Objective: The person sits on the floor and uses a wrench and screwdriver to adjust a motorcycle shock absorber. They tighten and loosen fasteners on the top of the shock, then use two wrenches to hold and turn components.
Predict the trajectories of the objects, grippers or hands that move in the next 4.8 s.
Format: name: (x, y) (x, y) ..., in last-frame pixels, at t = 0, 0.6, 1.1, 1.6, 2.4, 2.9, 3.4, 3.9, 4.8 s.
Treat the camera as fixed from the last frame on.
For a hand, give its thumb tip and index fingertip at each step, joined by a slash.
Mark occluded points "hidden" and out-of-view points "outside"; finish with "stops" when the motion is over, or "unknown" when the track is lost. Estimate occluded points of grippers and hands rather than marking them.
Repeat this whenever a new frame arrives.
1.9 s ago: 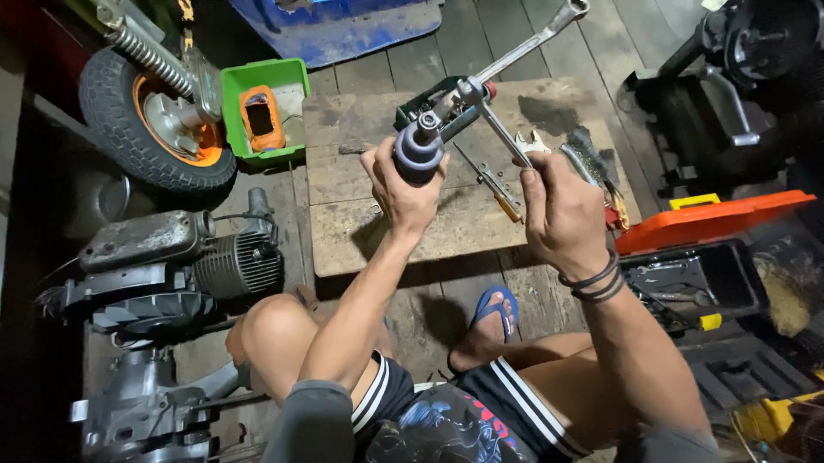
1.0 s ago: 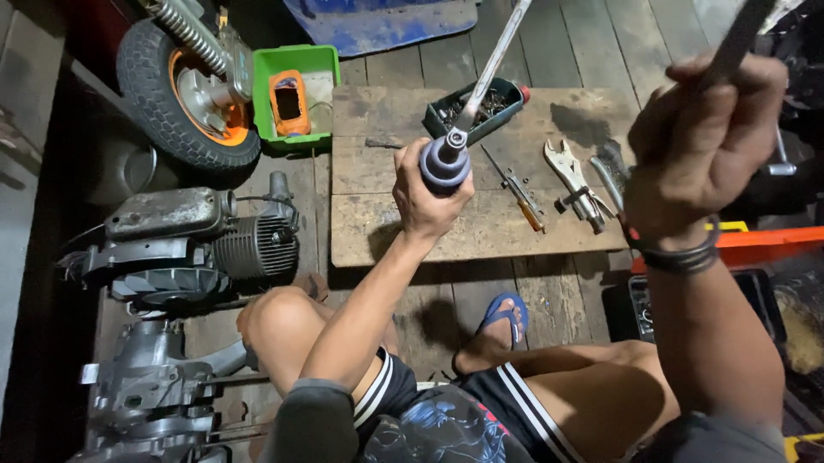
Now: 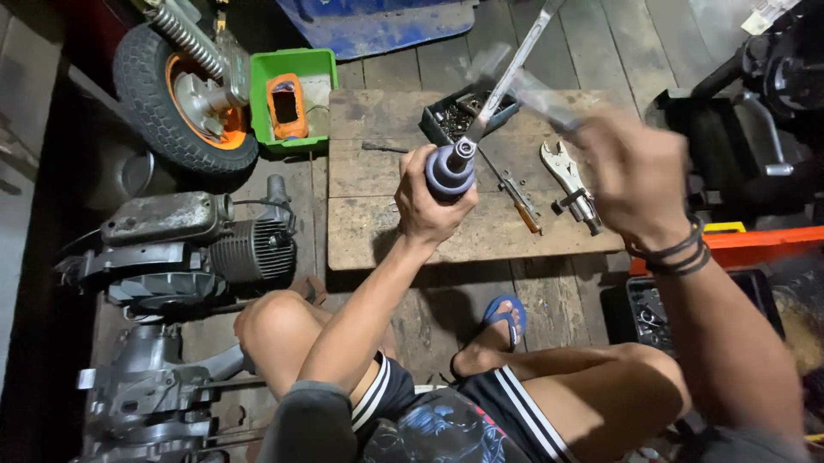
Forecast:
purple coil-spring shock absorber: (448, 174) (468, 181) (456, 202) (456, 202) (456, 202) (456, 202) (456, 202) (456, 202) (440, 202)
long offset ring wrench: (510, 75) (520, 92) (485, 72) (439, 76) (441, 80) (431, 84) (433, 83) (427, 87) (391, 78)
silver combination wrench: (534, 96) (546, 49) (484, 17) (531, 68) (496, 126) (514, 92) (498, 174) (469, 216) (499, 222)
left hand: (476, 180)/(432, 147) (484, 192)/(459, 138) (475, 66)/(484, 71) (451, 49)/(446, 50) (458, 58)/(451, 49) (455, 60)/(446, 48) (449, 53)/(448, 42) (434, 52)/(436, 33) (374, 11)/(386, 35)
right hand: (594, 132)/(583, 124) (538, 57)/(522, 76) (486, 37)/(474, 44) (560, 97)/(544, 98) (556, 132)/(564, 133) (582, 123)/(570, 136) (517, 187)/(525, 208) (478, 218)/(467, 183) (408, 219)/(435, 177)

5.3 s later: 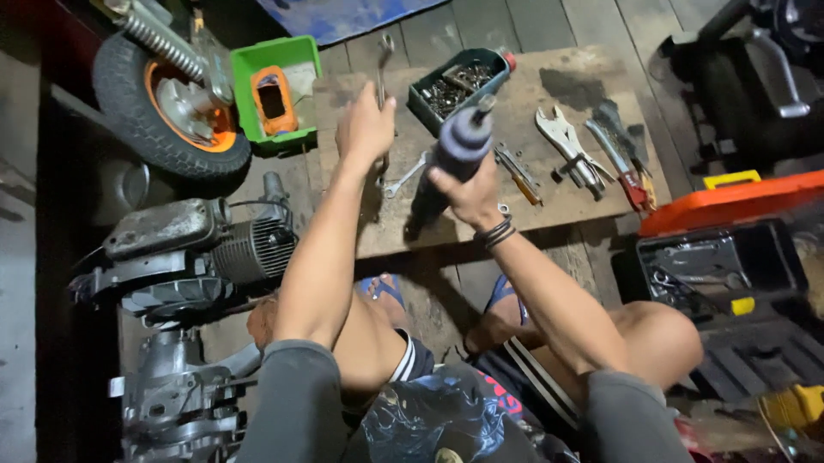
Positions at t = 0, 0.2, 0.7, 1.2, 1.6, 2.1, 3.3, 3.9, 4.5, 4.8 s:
purple coil-spring shock absorber: (453, 161) (496, 178) (526, 202) (511, 148) (413, 181) (405, 170) (401, 194) stops
long offset ring wrench: (382, 87) (420, 153) (432, 170) (408, 190) (383, 212) (383, 212) hidden hidden hidden hidden
left hand: (394, 104)/(387, 100) (418, 162)/(412, 151) (440, 187)/(428, 172) (457, 201)/(457, 139) (350, 208)/(366, 160) (345, 209)/(359, 162) (363, 237)/(369, 183) stops
right hand: (430, 173)/(453, 143) (474, 156)/(489, 139) (502, 177)/(516, 159) (532, 123)/(538, 101) (501, 137)/(517, 154) (485, 143)/(499, 166) (488, 173)/(488, 155) (485, 176)/(486, 157) (477, 144)/(480, 169) (474, 168)/(473, 157)

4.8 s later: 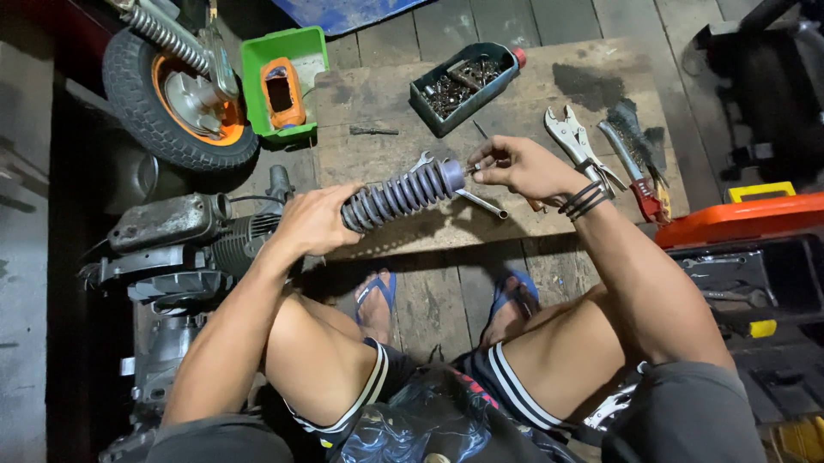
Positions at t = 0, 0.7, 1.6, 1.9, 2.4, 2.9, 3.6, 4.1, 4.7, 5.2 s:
purple coil-spring shock absorber: (393, 198) (391, 196) (391, 213) (394, 215) (402, 189) (404, 191) (390, 173) (354, 140) (383, 142) (417, 151)
small hex nut: hidden hidden hidden hidden hidden hidden (511, 167) (503, 190) stops
left hand: (356, 238)/(363, 184) (358, 237)/(363, 182) (359, 260)/(375, 223) (364, 256)/(377, 209) (348, 213)/(364, 170) (362, 231)/(371, 174) (363, 220)/(359, 163) (361, 205)/(333, 148) (386, 205)/(358, 149) (413, 207)/(390, 154)
right hand: (473, 173)/(474, 161) (475, 157)/(485, 176) (487, 181)/(484, 170) (499, 187)/(496, 168) (496, 158)/(510, 190) (495, 161)/(506, 168) (509, 186)/(506, 177) (539, 158)/(539, 145) (525, 144)/(526, 134) (434, 105)/(449, 69)

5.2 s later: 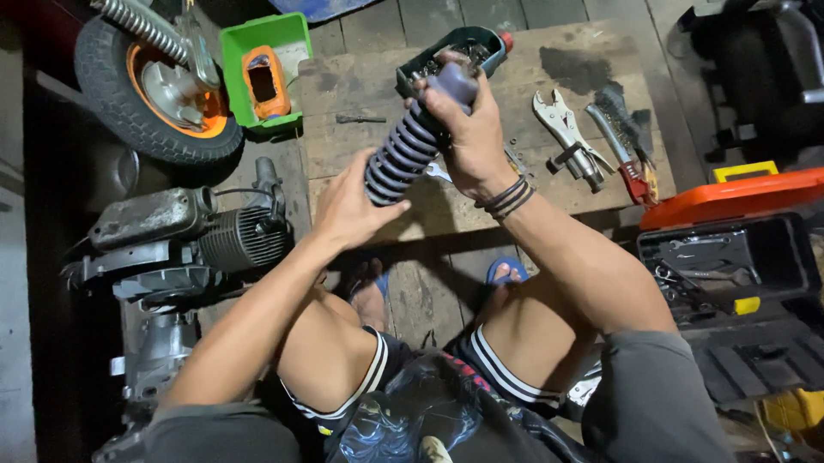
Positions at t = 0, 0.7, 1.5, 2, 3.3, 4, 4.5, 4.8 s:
purple coil-spring shock absorber: (409, 145) (321, 142) (330, 139) (318, 143) (344, 128) (360, 134) (358, 129) (358, 127)
double open-end wrench: (415, 154) (415, 154) (370, 170) (355, 176) (383, 152) (446, 65) (400, 105) (374, 124)
left hand: (407, 203)/(381, 149) (361, 163)/(319, 124) (362, 172)/(324, 130) (352, 172)/(313, 134) (365, 172)/(331, 121) (370, 169)/(343, 119) stops
right hand: (427, 96)/(441, 57) (448, 172)/(460, 162) (397, 152)/(403, 156) (400, 158)/(399, 148) (448, 91)/(438, 82) (514, 71)/(514, 31) (488, 102)/(481, 77) (477, 112)/(465, 90)

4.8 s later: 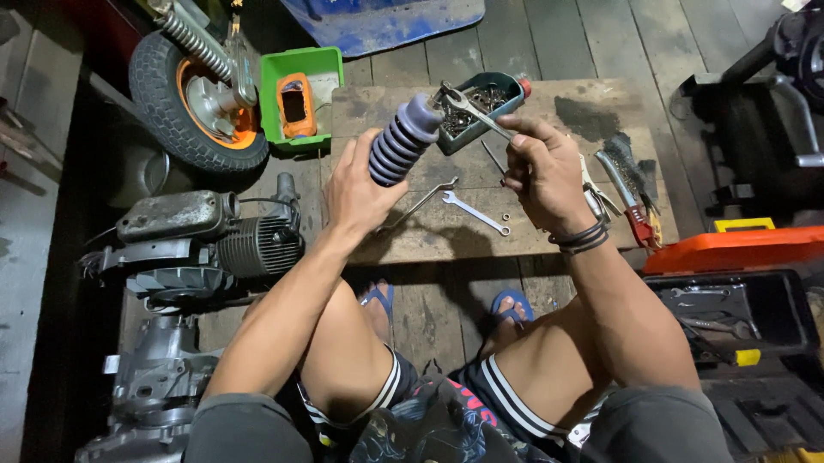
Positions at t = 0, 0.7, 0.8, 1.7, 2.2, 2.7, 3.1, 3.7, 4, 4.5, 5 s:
purple coil-spring shock absorber: (399, 147) (403, 154) (403, 153) (404, 155) (404, 157) (426, 217) (405, 160) (418, 183) (422, 209) (413, 191) (417, 198)
double open-end wrench: (483, 117) (484, 125) (485, 122) (484, 125) (483, 121) (505, 189) (476, 138) (495, 154) (513, 175) (502, 164) (512, 165)
left hand: (403, 186)/(382, 135) (405, 194)/(388, 139) (406, 193)/(388, 140) (409, 193)/(388, 141) (410, 194)/(392, 144) (413, 239)/(434, 195) (408, 202)/(390, 152) (413, 220)/(412, 162) (410, 239)/(424, 183) (403, 226)/(409, 171) (407, 229)/(415, 176)
right hand: (513, 141)/(502, 121) (511, 141)/(500, 124) (512, 142)/(502, 123) (511, 143)/(500, 123) (510, 138)/(501, 120) (476, 152)/(493, 151) (482, 162)/(483, 154) (488, 166)/(507, 166) (498, 165)/(514, 156) (484, 176)/(493, 183) (494, 178)/(494, 168)

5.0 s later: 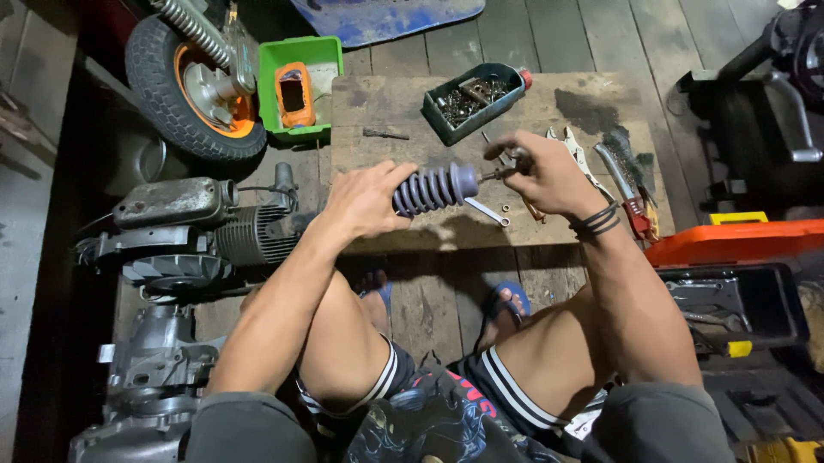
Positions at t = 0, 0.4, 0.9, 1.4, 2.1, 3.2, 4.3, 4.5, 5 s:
purple coil-spring shock absorber: (418, 192) (419, 187) (417, 191) (417, 192) (416, 189) (421, 181) (430, 170) (448, 144) (497, 148)
left hand: (408, 222)/(416, 170) (408, 220)/(413, 165) (407, 223)/(414, 170) (409, 229)/(414, 177) (406, 227)/(413, 174) (411, 190)/(415, 152) (426, 193)/(413, 143) (449, 188)/(427, 134) (485, 210)/(483, 156)
right hand: (496, 172)/(496, 162) (489, 160)/(500, 180) (488, 181)/(501, 170) (484, 179)/(494, 165) (513, 185)/(516, 172) (506, 208)/(510, 208) (490, 153)/(488, 155) (476, 148)/(495, 98) (469, 161)/(496, 112)

